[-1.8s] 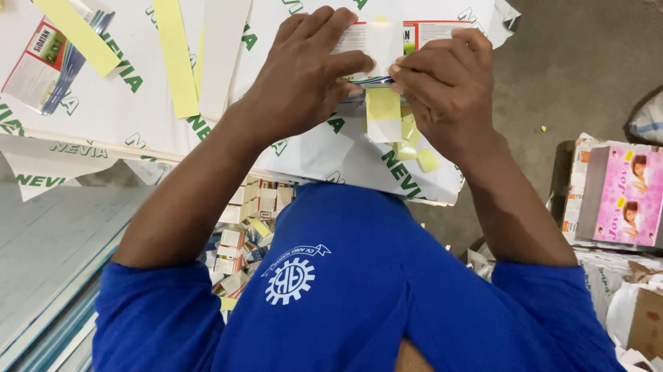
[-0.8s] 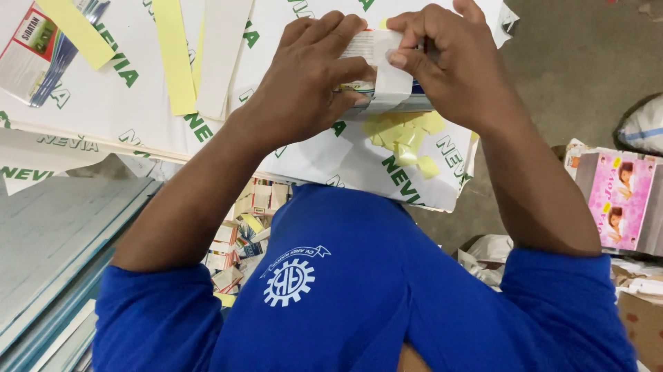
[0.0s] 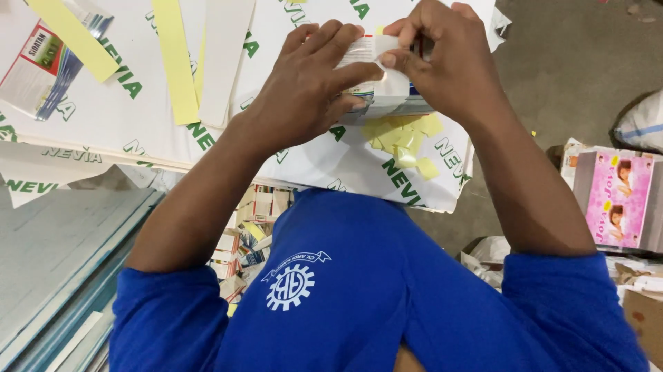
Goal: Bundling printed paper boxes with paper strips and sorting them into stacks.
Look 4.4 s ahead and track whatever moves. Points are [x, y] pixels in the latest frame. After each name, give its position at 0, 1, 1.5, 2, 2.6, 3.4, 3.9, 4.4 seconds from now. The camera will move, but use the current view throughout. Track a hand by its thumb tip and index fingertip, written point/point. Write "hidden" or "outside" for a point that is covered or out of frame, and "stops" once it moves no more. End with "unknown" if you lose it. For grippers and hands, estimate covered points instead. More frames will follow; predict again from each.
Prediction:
bundle of printed paper boxes: [396, 66] [382, 67] [363, 50] [355, 100] [390, 145] [398, 159] [407, 161] [424, 133]
white paper band with yellow backing: [391, 72] [381, 67] [366, 51] [354, 99] [390, 145] [398, 159] [407, 161] [425, 131]
left hand: [357, 107]/[366, 76] [326, 70]/outside [296, 43]/[306, 65] [288, 93]/[298, 110] [346, 177]/[326, 121] [361, 186]/[345, 140] [358, 188]/[339, 136] [362, 168]/[348, 158]
right hand: [386, 59]/[405, 50] [465, 13]/[463, 15] [441, 53]/[429, 53] [424, 112]/[426, 94] [421, 180]/[458, 118] [426, 186]/[442, 139] [436, 185]/[437, 150] [465, 156]/[463, 138]

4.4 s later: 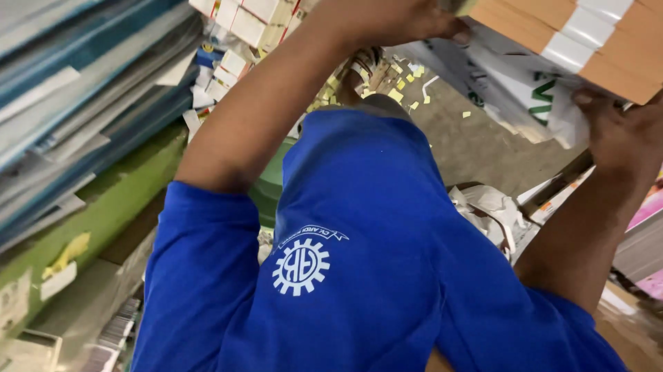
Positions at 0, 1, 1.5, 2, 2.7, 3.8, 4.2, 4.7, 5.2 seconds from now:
bundle of printed paper boxes: [580, 36] [378, 114] [391, 46] outside outside outside outside outside outside
white paper band with yellow backing: [585, 33] [386, 108] [406, 50] outside outside outside hidden hidden hidden
left hand: [459, 42]/[445, 18] [346, 150]/[324, 93] [382, 99]/[363, 67] [372, 38]/[349, 30] [370, 24]/[356, 19] outside outside outside outside
right hand: [586, 103]/[609, 77] [439, 128]/[440, 62] [441, 46]/[440, 1] outside outside outside outside outside outside

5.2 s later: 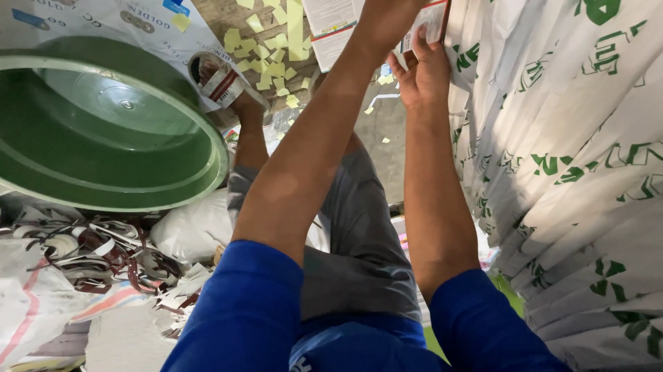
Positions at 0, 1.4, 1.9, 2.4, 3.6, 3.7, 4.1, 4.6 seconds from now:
bundle of printed paper boxes: [425, 21] [465, 19] [465, 19] [465, 19] hidden hidden hidden hidden
left hand: outside outside outside [246, 136]/[232, 123] outside outside outside unknown
right hand: [420, 29]/[419, 25] [408, 56]/[404, 50] [399, 75]/[404, 55] [375, 172]/[373, 159] outside outside outside outside

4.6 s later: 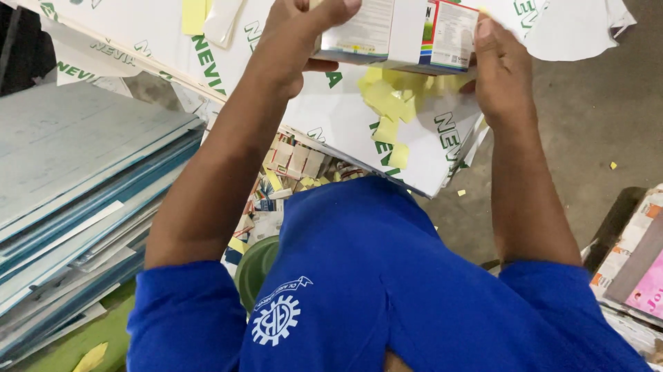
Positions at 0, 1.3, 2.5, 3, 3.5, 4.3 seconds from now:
bundle of printed paper boxes: [399, 33] [349, 27] [400, 100] [375, 163] [330, 207] [357, 164]
left hand: [344, 9]/[336, 2] [254, 50]/[290, 36] [346, 119]/[342, 66] [298, 181]/[289, 145] [307, 211]/[291, 197] [345, 158]/[332, 169]
right hand: [481, 30]/[464, 27] outside [444, 136]/[466, 89] [428, 201]/[455, 154] [364, 217]/[361, 197] [386, 170]/[381, 167]

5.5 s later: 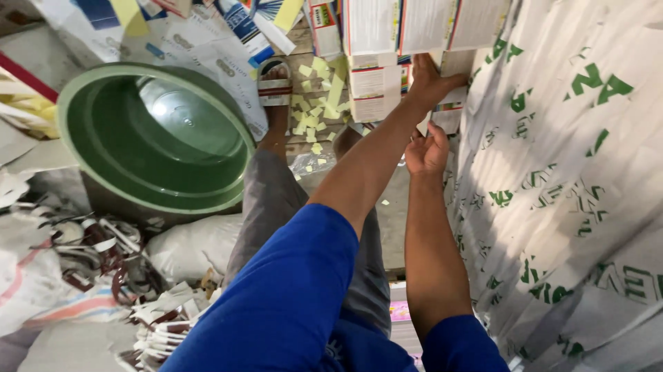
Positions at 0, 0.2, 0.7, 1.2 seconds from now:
bundle of printed paper boxes: [443, 88] [452, 88] outside outside
left hand: [467, 76]/[433, 43] [464, 82]/[428, 45] [270, 97]/[260, 66] [131, 23]/[125, 21]
right hand: [432, 124]/[429, 117] [431, 126]/[429, 121] [348, 135]/[346, 122] unknown

